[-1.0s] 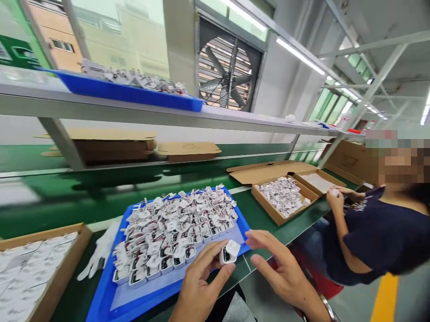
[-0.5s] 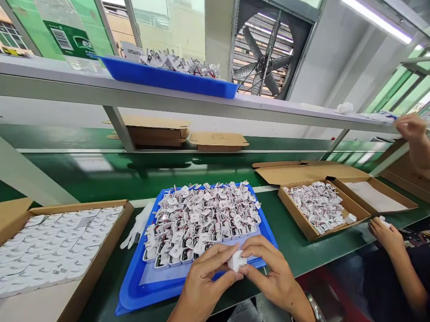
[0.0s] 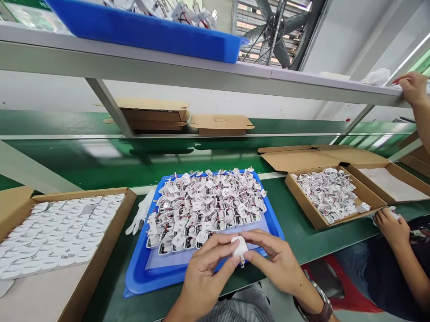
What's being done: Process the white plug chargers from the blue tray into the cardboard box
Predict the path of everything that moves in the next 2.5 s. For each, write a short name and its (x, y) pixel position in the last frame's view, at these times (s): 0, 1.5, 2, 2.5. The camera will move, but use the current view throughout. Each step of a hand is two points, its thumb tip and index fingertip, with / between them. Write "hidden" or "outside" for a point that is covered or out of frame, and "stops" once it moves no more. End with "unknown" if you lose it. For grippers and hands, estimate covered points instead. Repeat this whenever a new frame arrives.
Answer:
white plug charger: (239, 249) hidden hidden (212, 279)

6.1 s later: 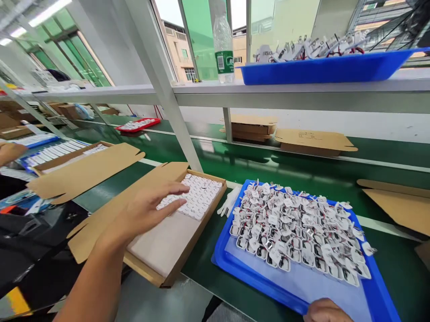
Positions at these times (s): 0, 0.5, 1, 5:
white plug charger: hidden hidden (257, 265) (321, 318)
left hand: (186, 200)/(189, 191) (242, 250)/(241, 236) (260, 277)/(260, 262) outside/(312, 298)

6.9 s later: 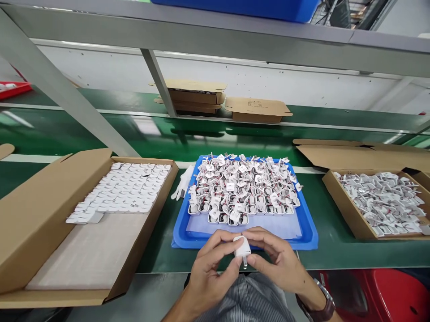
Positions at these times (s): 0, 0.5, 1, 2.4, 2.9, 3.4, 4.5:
white plug charger: (242, 248) (244, 253) (241, 245) (92, 220) (99, 218) (104, 217) (104, 217)
white plug charger: (214, 216) (214, 216) (214, 216) (214, 216) (214, 216) (214, 216) (245, 247)
left hand: (236, 256)/(246, 240) (236, 261)/(248, 247) (237, 246)/(243, 235) (94, 222)/(100, 214) (92, 226)/(73, 240) (197, 229)/(196, 224) (245, 254)/(250, 237)
right hand: (248, 255)/(241, 236) (249, 259)/(243, 239) (253, 257)/(249, 228) unknown

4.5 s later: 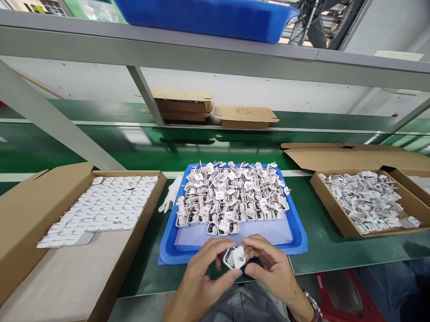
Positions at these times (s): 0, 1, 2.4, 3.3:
left hand: (234, 266)/(237, 248) (237, 261)/(240, 253) (232, 253)/(233, 247) (233, 262)/(240, 248)
right hand: (246, 270)/(244, 243) (245, 267)/(242, 266) (244, 264)/(239, 257) (245, 266)/(234, 260)

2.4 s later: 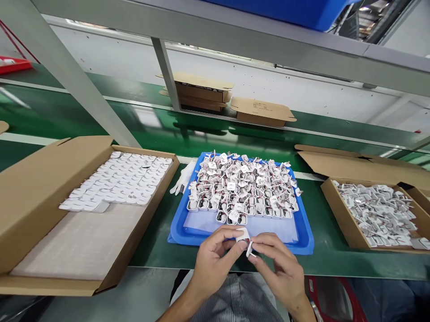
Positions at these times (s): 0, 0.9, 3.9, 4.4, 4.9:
white plug charger: (245, 241) (244, 246) (92, 207) (111, 207) (111, 207)
white plug charger: (192, 205) (192, 205) (192, 205) (192, 205) (201, 223)
left hand: (244, 242)/(245, 237) (244, 250)/(252, 239) (90, 205)/(88, 191) (191, 211)/(189, 191) (205, 229)/(199, 204)

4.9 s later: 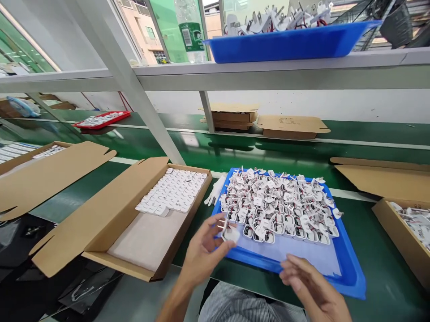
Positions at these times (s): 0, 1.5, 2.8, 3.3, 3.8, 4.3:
white plug charger: (230, 233) (254, 261) (265, 264) (266, 262) (267, 267) (271, 265)
left hand: (233, 239)/(228, 215) (258, 260)/(257, 256) (264, 269)/(265, 250) (261, 268)/(267, 257) (261, 274)/(270, 263) (267, 270)/(272, 261)
right hand: (287, 276)/(280, 257) (268, 277)/(260, 252) (272, 273)/(267, 262) (274, 274)/(270, 248) (273, 276)/(270, 247) (279, 280)/(276, 248)

